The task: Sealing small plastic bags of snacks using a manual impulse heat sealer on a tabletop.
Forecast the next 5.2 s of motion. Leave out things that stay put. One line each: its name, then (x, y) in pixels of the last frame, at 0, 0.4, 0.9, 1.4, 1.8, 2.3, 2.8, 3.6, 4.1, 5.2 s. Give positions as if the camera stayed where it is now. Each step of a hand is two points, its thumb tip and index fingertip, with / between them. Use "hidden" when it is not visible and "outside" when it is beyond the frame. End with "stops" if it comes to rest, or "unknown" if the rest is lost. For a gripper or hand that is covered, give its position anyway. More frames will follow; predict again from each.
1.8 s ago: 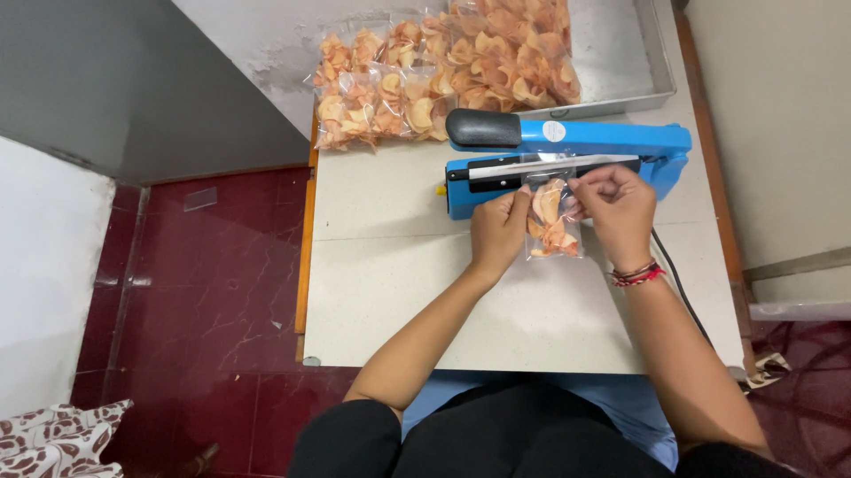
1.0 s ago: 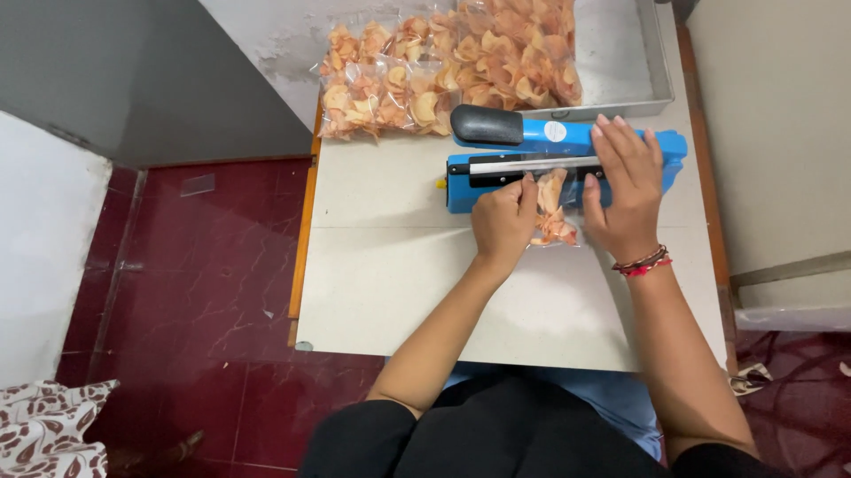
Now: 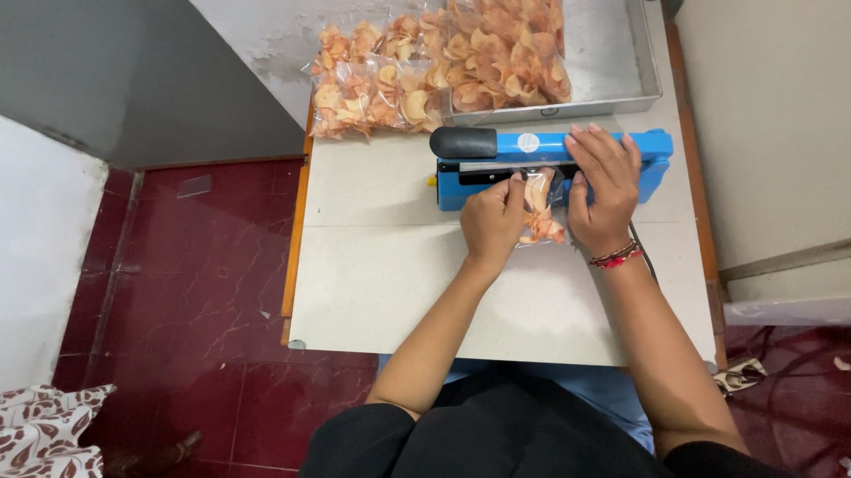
left hand: (522, 177)/(518, 214) (530, 182)/(531, 192) (491, 187)/(501, 202) (490, 202)/(472, 146) (490, 194)/(476, 151) stops

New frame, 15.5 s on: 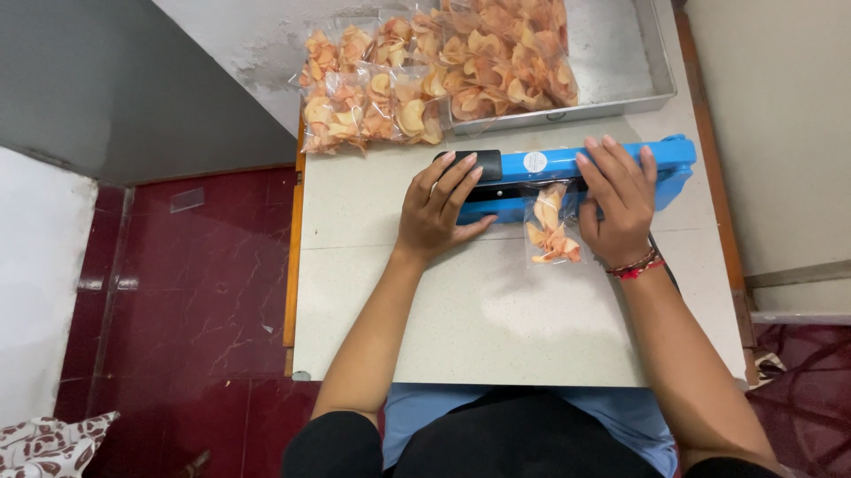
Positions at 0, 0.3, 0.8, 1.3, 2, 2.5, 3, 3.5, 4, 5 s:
small clear bag of chips: (551, 223) (551, 223) (549, 221) (548, 221) (548, 221) (547, 222) (540, 228) (533, 239) (526, 246) (546, 226)
left hand: (496, 211)/(482, 170) (497, 211)/(481, 169) (495, 209)/(479, 167) (497, 209)/(481, 166) (492, 202)/(484, 144) (465, 164)/(467, 152) (472, 168)/(461, 156) (515, 240)/(512, 205) (507, 200)/(505, 192) (496, 169)/(490, 117)
right hand: (600, 185)/(578, 157) (620, 217)/(595, 217) (559, 208)/(560, 240) (560, 215)/(542, 231) (552, 223)/(536, 228) (550, 229)/(533, 227) (542, 243)/(528, 235) (538, 267)/(524, 253) (545, 269)/(519, 201) (570, 244)/(546, 200)

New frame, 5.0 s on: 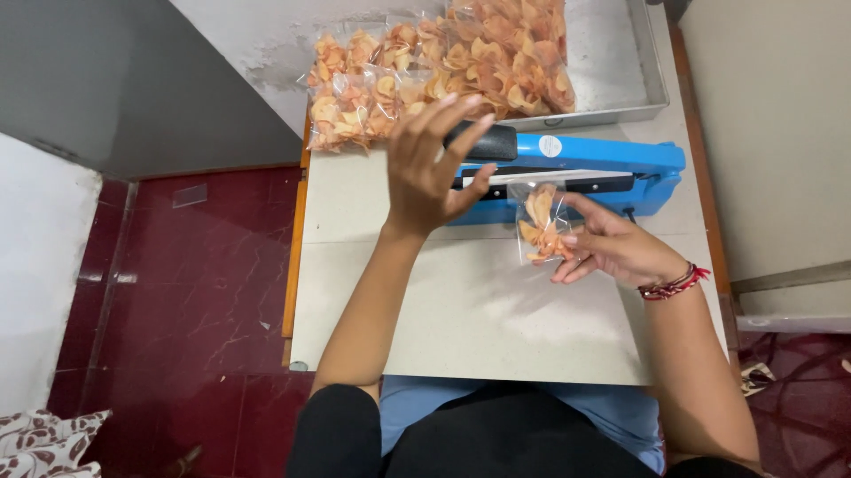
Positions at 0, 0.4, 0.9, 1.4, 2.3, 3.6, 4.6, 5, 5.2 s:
left hand: (497, 164)/(492, 115) (498, 170)/(499, 130) (490, 177)/(489, 143) (488, 182)/(488, 147) (505, 197)/(488, 150) (506, 195)/(489, 151) (506, 203)/(484, 155) stops
right hand: (565, 241)/(544, 199) (564, 238)/(547, 207) (561, 235)/(556, 231) (561, 234)/(555, 231) (576, 200)/(551, 230) (574, 203)/(543, 209) (597, 198)/(564, 201) (588, 202)/(557, 201) (594, 197)/(564, 202)

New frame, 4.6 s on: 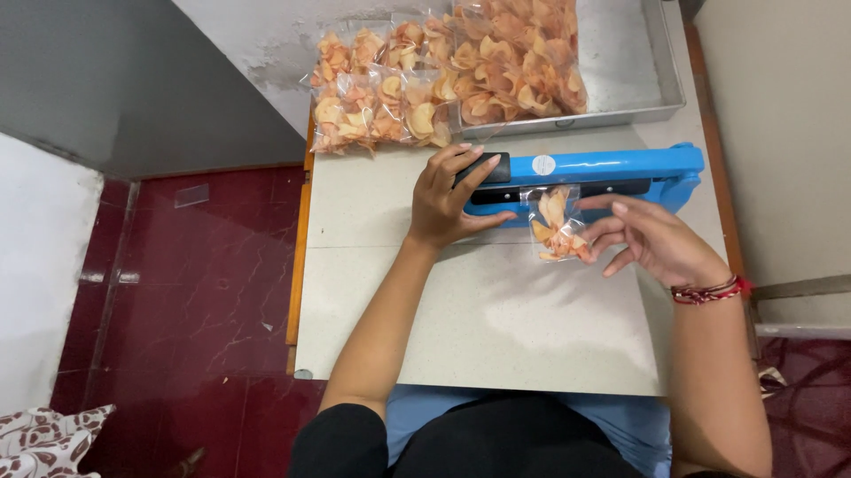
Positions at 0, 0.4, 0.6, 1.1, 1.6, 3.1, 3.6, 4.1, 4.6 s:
small clear bag of chips: (556, 223) (556, 223) (556, 223) (556, 223) (556, 223) (537, 233) (535, 234) (543, 247) (544, 254)
left hand: (517, 209)/(495, 161) (517, 209)/(495, 161) (517, 209)/(495, 161) (518, 209)/(495, 161) (517, 210)/(495, 161) (517, 227)/(521, 200) (531, 215)/(532, 207) (546, 231)/(548, 221) (545, 227)/(547, 223)
right hand: (612, 205)/(577, 207) (602, 210)/(569, 207) (609, 204)/(576, 208) (621, 197)/(585, 202) (601, 214)/(570, 199) (558, 256)/(543, 206) (553, 264)/(539, 212) (560, 227)/(555, 215) (556, 226)/(555, 227)

